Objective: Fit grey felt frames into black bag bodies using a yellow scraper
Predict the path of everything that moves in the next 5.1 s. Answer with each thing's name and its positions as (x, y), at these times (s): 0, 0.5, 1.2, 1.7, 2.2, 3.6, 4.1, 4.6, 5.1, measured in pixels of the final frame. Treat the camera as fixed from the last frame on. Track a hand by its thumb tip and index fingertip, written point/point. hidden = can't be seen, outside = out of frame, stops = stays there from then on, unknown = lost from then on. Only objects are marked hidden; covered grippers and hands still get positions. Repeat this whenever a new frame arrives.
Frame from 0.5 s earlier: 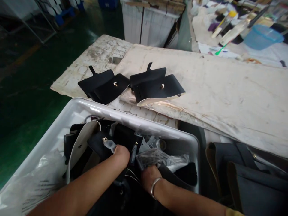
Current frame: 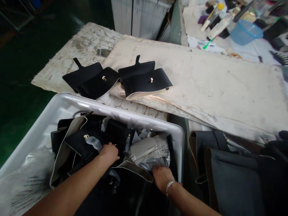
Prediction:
translucent plastic bag with black lettering: (149, 153) (159, 154) hidden hidden hidden hidden hidden hidden hidden
black bag body with cream lining: (70, 150) (78, 149) stops
black bag body with wrapped handle: (94, 147) (114, 140) hidden hidden hidden hidden hidden hidden hidden
bundle of cream sheets: (148, 150) (158, 151) hidden hidden hidden hidden hidden hidden hidden
left hand: (118, 157)/(115, 155) (147, 163)/(149, 150) (182, 180)/(162, 148) unknown
right hand: (157, 174)/(155, 173) (158, 180)/(154, 179) unknown

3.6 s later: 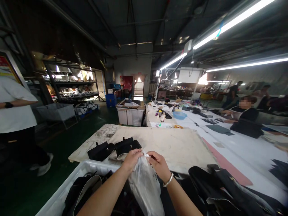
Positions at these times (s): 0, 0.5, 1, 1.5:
translucent plastic bag with black lettering: (145, 186) (132, 199) (124, 198) (126, 194)
bundle of cream sheets: (145, 189) (132, 204) (119, 208) (119, 203)
left hand: (141, 152)/(143, 153) (138, 155)/(138, 163) (115, 171)/(120, 169) (113, 165)/(116, 170)
right hand: (147, 158)/(146, 158) (141, 178)/(136, 166) (147, 167)/(146, 169) (154, 186)/(155, 185)

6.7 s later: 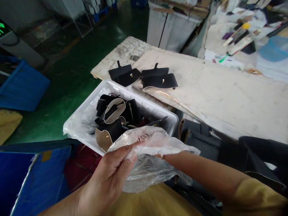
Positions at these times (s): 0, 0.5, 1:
translucent plastic bag with black lettering: (151, 157) (158, 168) (153, 168)
left hand: (136, 156)/(144, 141) (121, 161)/(128, 144) (133, 166)/(134, 161)

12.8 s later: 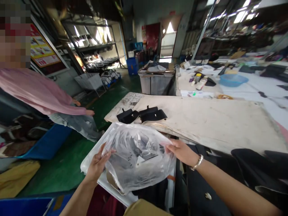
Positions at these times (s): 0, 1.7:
translucent plastic bag with black lettering: (137, 156) (113, 124)
left hand: (111, 153)/(115, 150) (113, 161)/(112, 128)
right hand: (167, 147)/(167, 153) (144, 139)/(145, 138)

